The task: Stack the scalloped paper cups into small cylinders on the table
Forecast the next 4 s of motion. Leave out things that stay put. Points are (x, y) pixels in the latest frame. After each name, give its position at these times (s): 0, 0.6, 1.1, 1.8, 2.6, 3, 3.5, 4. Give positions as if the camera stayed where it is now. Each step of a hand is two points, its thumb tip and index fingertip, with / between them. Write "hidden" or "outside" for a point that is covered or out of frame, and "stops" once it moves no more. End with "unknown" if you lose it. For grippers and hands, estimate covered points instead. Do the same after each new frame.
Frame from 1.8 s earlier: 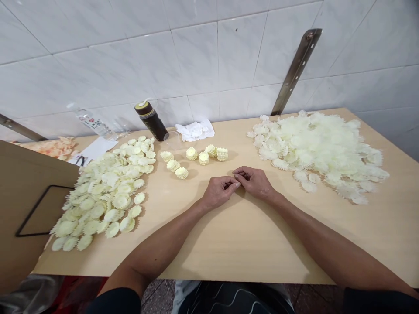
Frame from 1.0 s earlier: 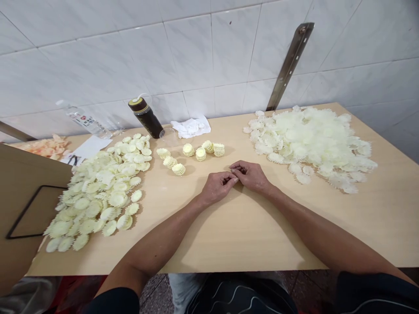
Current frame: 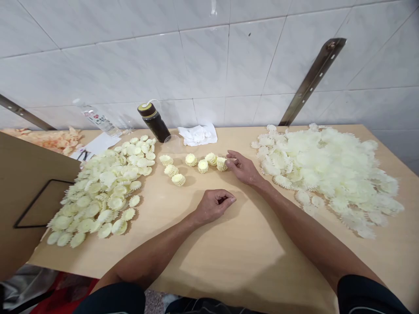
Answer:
thin bunch of yellow scalloped paper cups: hidden hidden hidden (241, 175) (244, 191) (243, 186) (243, 191) (243, 191)
left hand: (235, 198)/(234, 202) (237, 199)/(237, 203) (245, 197)/(244, 202) (229, 174)/(236, 179) (243, 191)/(237, 193) (243, 187)/(237, 189) (244, 192)/(238, 196) (242, 194)/(238, 200)
right hand: (226, 161)/(227, 151) (220, 173)/(219, 162) (223, 167)/(221, 167) (244, 180)/(239, 177) (243, 192)/(239, 185) (240, 190)/(239, 183) (242, 197)/(241, 184) (240, 198)/(240, 181)

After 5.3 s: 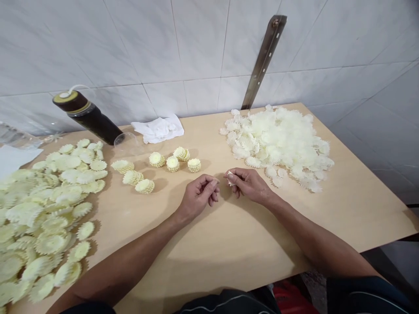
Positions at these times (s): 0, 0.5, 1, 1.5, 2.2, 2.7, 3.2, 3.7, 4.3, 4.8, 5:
thin bunch of yellow scalloped paper cups: (230, 181) (223, 189) (219, 183) (224, 184) (226, 181) (223, 189) (219, 185) (220, 182) (221, 189) (217, 184) (218, 185)
left hand: (219, 182)/(220, 186) (219, 187)/(223, 180) (216, 183)/(214, 189) (221, 185)/(218, 195) (218, 182)/(217, 178) (220, 185)/(218, 188) (218, 181)/(213, 192) (220, 181)/(216, 189) (221, 185)/(217, 192) (217, 179)/(213, 187) (217, 180)/(214, 189)
right hand: (227, 175)/(229, 184) (226, 188)/(216, 189) (225, 187)/(218, 174) (224, 186)/(218, 179) (230, 176)/(226, 180) (224, 181)/(223, 188) (220, 190)/(216, 178) (222, 184)/(217, 175) (221, 189)/(214, 184) (220, 185)/(215, 176) (223, 184)/(216, 181)

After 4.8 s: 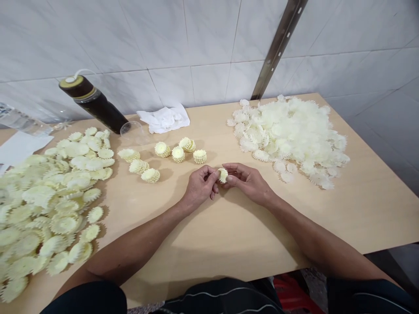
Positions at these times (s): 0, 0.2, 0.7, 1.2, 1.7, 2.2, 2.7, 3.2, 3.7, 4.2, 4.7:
thin bunch of yellow scalloped paper cups: (223, 175) (223, 177) (225, 178) (224, 173) (226, 171) (232, 157) stops
left hand: (223, 170)/(218, 179) (223, 171)/(219, 180) (225, 175)/(220, 183) (222, 173)/(218, 179) (223, 171)/(220, 175) (236, 153)/(234, 157) (233, 155)/(231, 160) (232, 155)/(229, 162) stops
right hand: (226, 177)/(220, 168) (229, 176)/(221, 173) (223, 174)/(222, 179) (224, 176)/(226, 172) (221, 173)/(224, 174) (229, 157)/(232, 159) (230, 158)/(230, 162) (231, 158)/(232, 161) (230, 157)/(231, 163) (232, 157)/(238, 156) (232, 157)/(231, 158)

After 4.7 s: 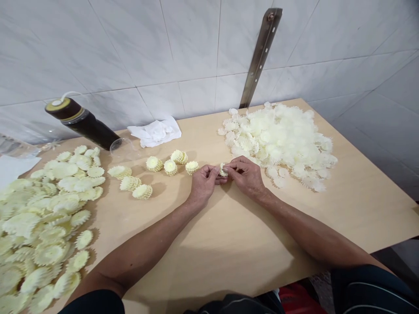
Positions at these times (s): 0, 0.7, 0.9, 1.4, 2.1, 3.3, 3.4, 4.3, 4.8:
right hand: (225, 167)/(224, 168) (245, 151)/(245, 155) (252, 149)/(252, 154) (253, 147)/(252, 145) (227, 169)/(225, 170) (254, 147)/(252, 148) (260, 144)/(256, 144) (229, 170)/(225, 170) (229, 168)/(226, 171)

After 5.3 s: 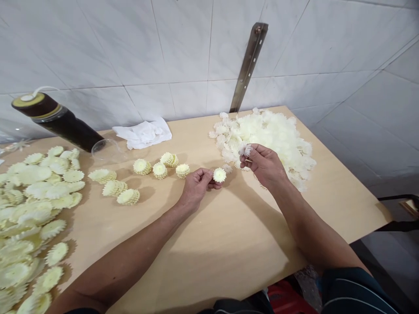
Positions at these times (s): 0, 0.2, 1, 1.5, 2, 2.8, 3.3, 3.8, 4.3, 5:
right hand: (247, 148)/(245, 152) (246, 149)/(245, 151) (225, 171)/(221, 169) (220, 173)/(218, 174) (238, 153)/(237, 159) (220, 175)/(216, 172) (221, 172)/(218, 173) (244, 149)/(244, 156) (250, 153)/(246, 151) (222, 174)/(218, 174)

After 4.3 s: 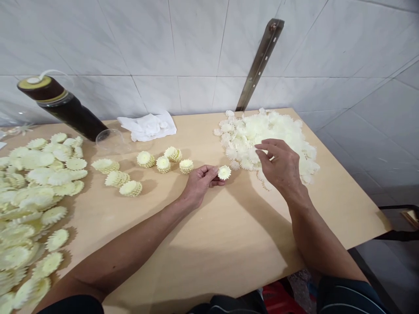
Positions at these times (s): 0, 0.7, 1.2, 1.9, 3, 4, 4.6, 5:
right hand: (256, 153)/(252, 150) (226, 171)/(222, 172) (245, 152)/(244, 159) (254, 154)/(248, 151) (227, 169)/(222, 173) (240, 165)/(240, 152) (243, 159)/(246, 154) (241, 161)/(246, 154)

